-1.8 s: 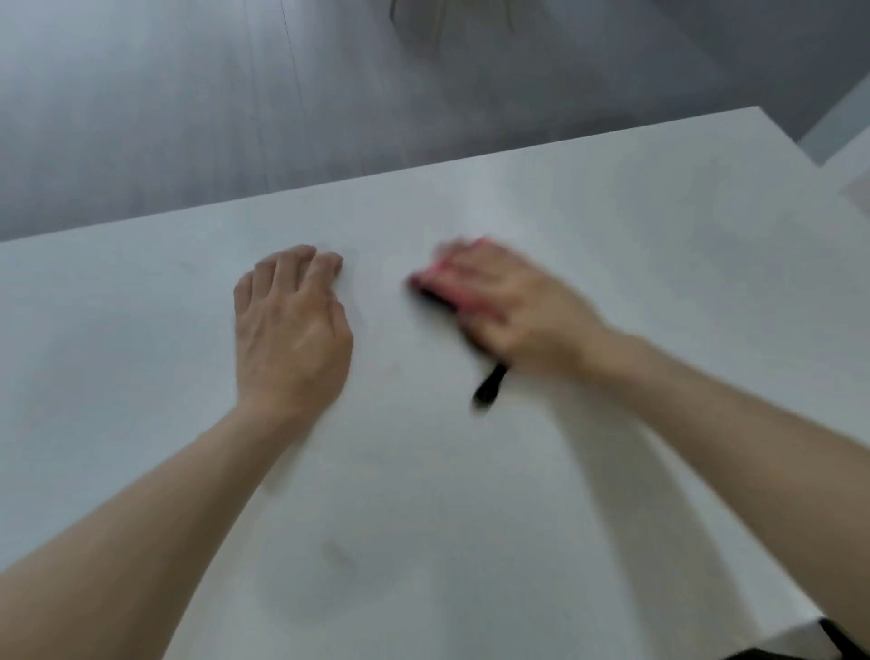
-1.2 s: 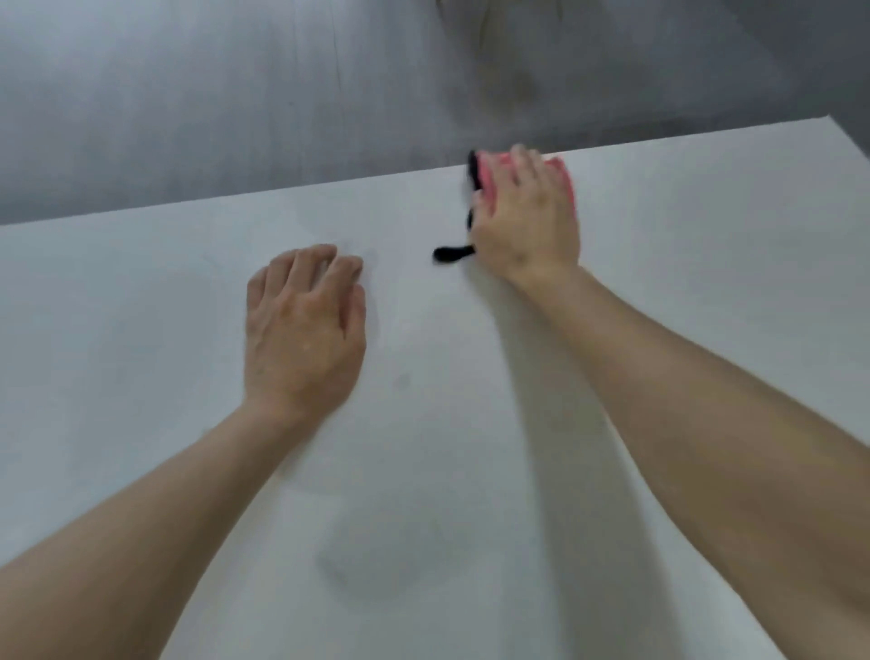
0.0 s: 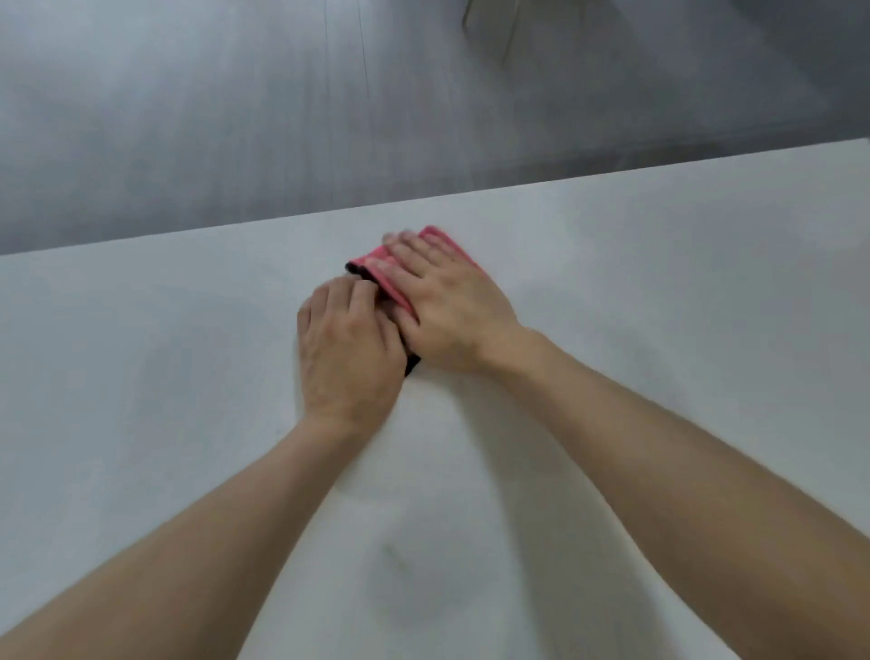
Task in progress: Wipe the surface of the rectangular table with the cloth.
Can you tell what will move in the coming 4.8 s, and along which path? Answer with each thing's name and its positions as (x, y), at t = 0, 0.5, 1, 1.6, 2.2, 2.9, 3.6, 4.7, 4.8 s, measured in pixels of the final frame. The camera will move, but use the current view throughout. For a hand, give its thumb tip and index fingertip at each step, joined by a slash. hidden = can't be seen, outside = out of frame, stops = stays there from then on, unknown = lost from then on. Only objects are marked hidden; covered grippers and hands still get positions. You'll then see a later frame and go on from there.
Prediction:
pink cloth with black trim: (412, 274) (458, 234) (601, 231) (451, 499) (788, 483) (830, 606) outside outside outside
left hand: (371, 317)/(370, 299) (356, 403)/(342, 365) (354, 403)/(339, 386) (352, 395)/(347, 366) (549, 502)/(554, 467) (685, 528)/(678, 481) (730, 538)/(702, 477) (753, 496)/(686, 453) (751, 496)/(684, 453)
right hand: (393, 298)/(386, 257) (439, 257)/(433, 219) (566, 227)/(585, 194) (439, 557)/(409, 473) (757, 503)/(764, 413) outside/(771, 547) outside outside outside

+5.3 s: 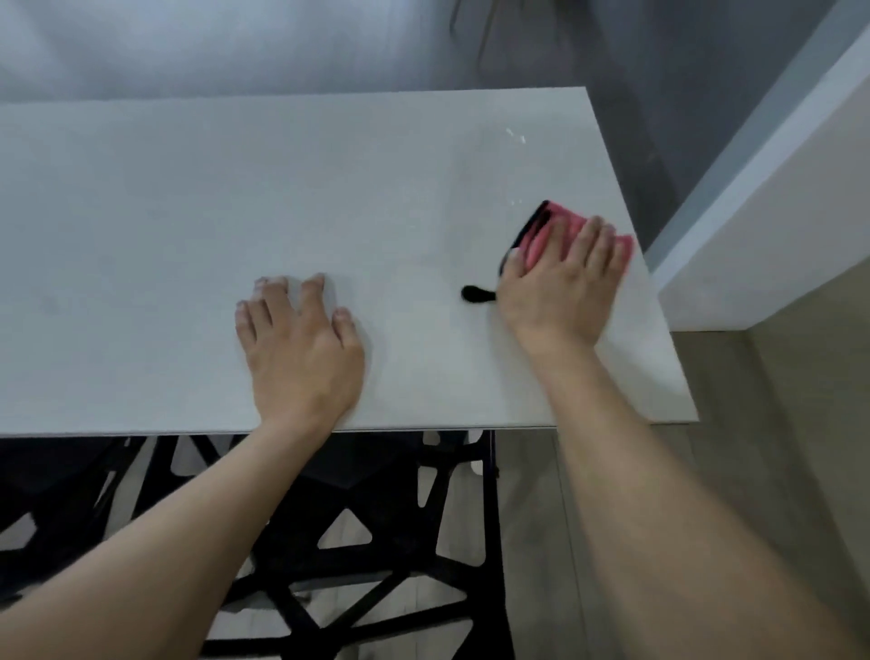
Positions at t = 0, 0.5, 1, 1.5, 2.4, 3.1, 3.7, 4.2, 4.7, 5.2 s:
pink cloth with black trim: (565, 250) (441, 258) (434, 278) (403, 244) (440, 160) (538, 285) (574, 286) (555, 202) (506, 186) (511, 221)
left hand: (333, 313)/(312, 285) (285, 247)/(310, 239) (303, 240)/(316, 214) (302, 238)/(313, 210) (301, 233)/(311, 212) (427, 224)/(411, 203) (434, 233)/(418, 212) (432, 234)/(416, 212) (422, 234)/(419, 213) (322, 187)/(328, 169)
right hand: (515, 248)/(562, 213) (400, 258)/(450, 226) (390, 278)/(442, 243) (370, 251)/(400, 208) (404, 166)/(430, 133) (505, 300)/(525, 249) (535, 302)/(557, 244) (521, 207)/(549, 172) (469, 187)/(496, 155) (481, 224)/(506, 186)

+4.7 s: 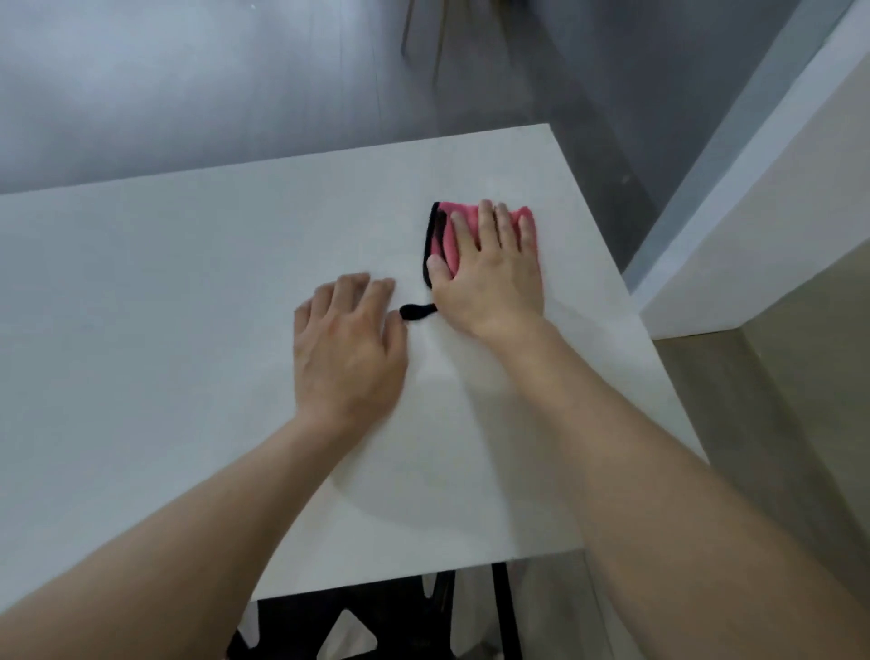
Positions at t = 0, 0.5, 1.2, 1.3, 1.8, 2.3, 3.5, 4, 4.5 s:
pink cloth with black trim: (478, 245) (490, 289) (519, 224) (416, 198) (319, 180) (306, 185) (543, 180) (542, 224) (586, 295)
left hand: (391, 315)/(386, 288) (272, 271)/(279, 246) (272, 272)/(273, 232) (272, 272)/(272, 229) (272, 276)/(270, 233) (276, 276)/(273, 232) (421, 271)/(426, 235) (420, 272)/(423, 236) (425, 267)/(427, 234)
right hand: (438, 253)/(464, 211) (456, 298)/(479, 248) (482, 218)/(532, 196) (374, 200)/(413, 169) (289, 194)/(306, 164) (286, 201)/(294, 173) (514, 178)/(540, 152) (507, 223)/(535, 190) (556, 299)/(585, 257)

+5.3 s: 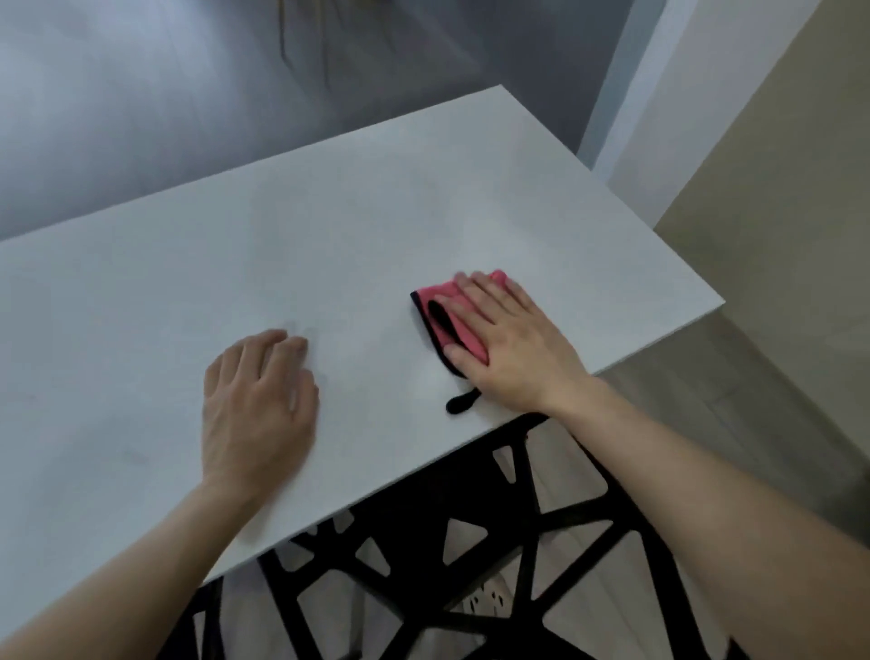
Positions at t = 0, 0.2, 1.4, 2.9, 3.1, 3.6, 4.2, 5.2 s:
pink cloth with black trim: (469, 320) (495, 206) (431, 185) (540, 324) (623, 276) (641, 262) (643, 251) (635, 275)
left hand: (305, 374)/(300, 346) (302, 377)/(296, 347) (296, 371)/(282, 346) (372, 424)/(361, 446) (518, 348)/(491, 310) (588, 347)/(551, 271) (585, 350)/(547, 275) (599, 347)/(552, 274)
right hand: (448, 344)/(443, 292) (465, 214)/(489, 180) (404, 198)/(421, 166) (520, 344)/(517, 296) (606, 291)/(596, 248) (628, 286)/(674, 230) (649, 285)/(646, 268) (640, 272)/(645, 265)

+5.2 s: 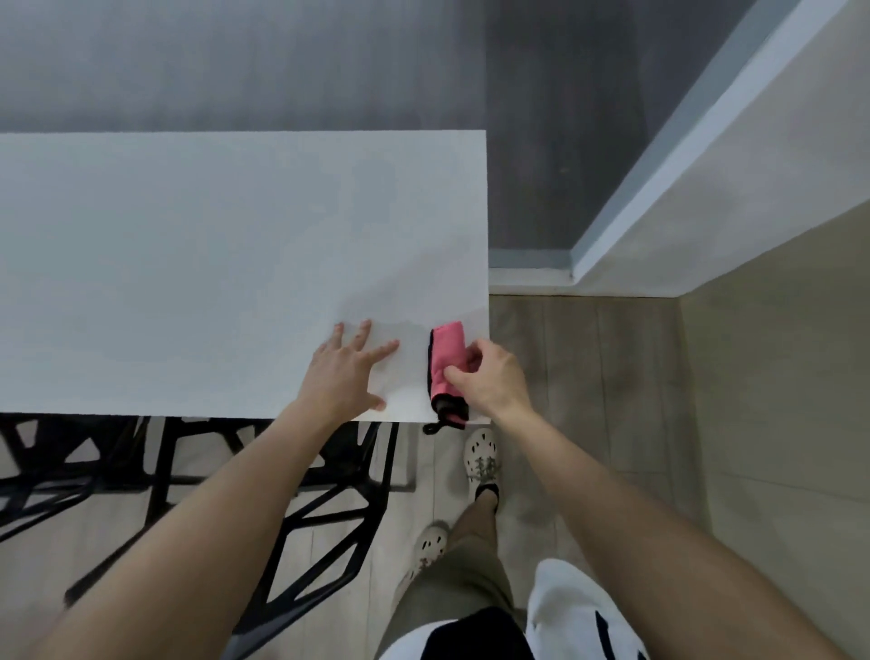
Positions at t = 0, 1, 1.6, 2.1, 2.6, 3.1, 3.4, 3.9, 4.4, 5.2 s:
pink cloth with black trim: (447, 367) (486, 200) (487, 160) (481, 147) (480, 135) (480, 138) (485, 232) (484, 245) (483, 243) (485, 299)
left hand: (389, 404)/(397, 333) (457, 271)/(469, 174) (460, 268)/(474, 170) (459, 268)/(474, 170) (458, 268)/(474, 168) (458, 269)/(472, 171) (457, 270)/(470, 171) (458, 268)/(470, 171) (455, 271)/(469, 174) (443, 391)/(456, 294)
right hand: (448, 369)/(465, 363) (482, 212)/(493, 184) (489, 156)/(491, 143) (484, 150)/(492, 131) (486, 134)/(491, 121) (486, 134)/(492, 125) (484, 242)/(493, 213) (479, 258)/(492, 227) (481, 252)/(492, 223) (485, 303)/(492, 275)

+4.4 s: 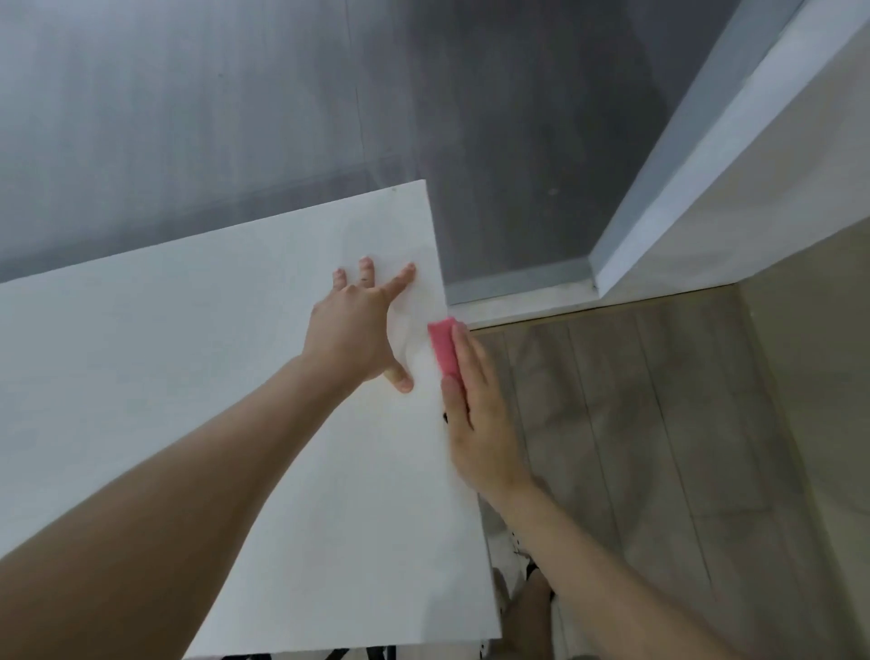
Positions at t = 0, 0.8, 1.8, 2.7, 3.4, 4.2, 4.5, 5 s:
pink cloth with black trim: (446, 354) (463, 441) (478, 545) (454, 384) outside outside (453, 637) (465, 637)
left hand: (418, 394)/(412, 250) (424, 596)/(419, 442) (416, 606)/(422, 438) (415, 602)/(423, 438) (418, 606)/(423, 434) (282, 618)/(330, 610) (285, 604)/(328, 599) (285, 605)/(328, 602)
right hand: (445, 370)/(455, 320) (463, 452)/(467, 401) (480, 569)/(485, 506) (459, 407)/(464, 360) outside outside (452, 649)/(474, 632) (455, 659)/(510, 651)

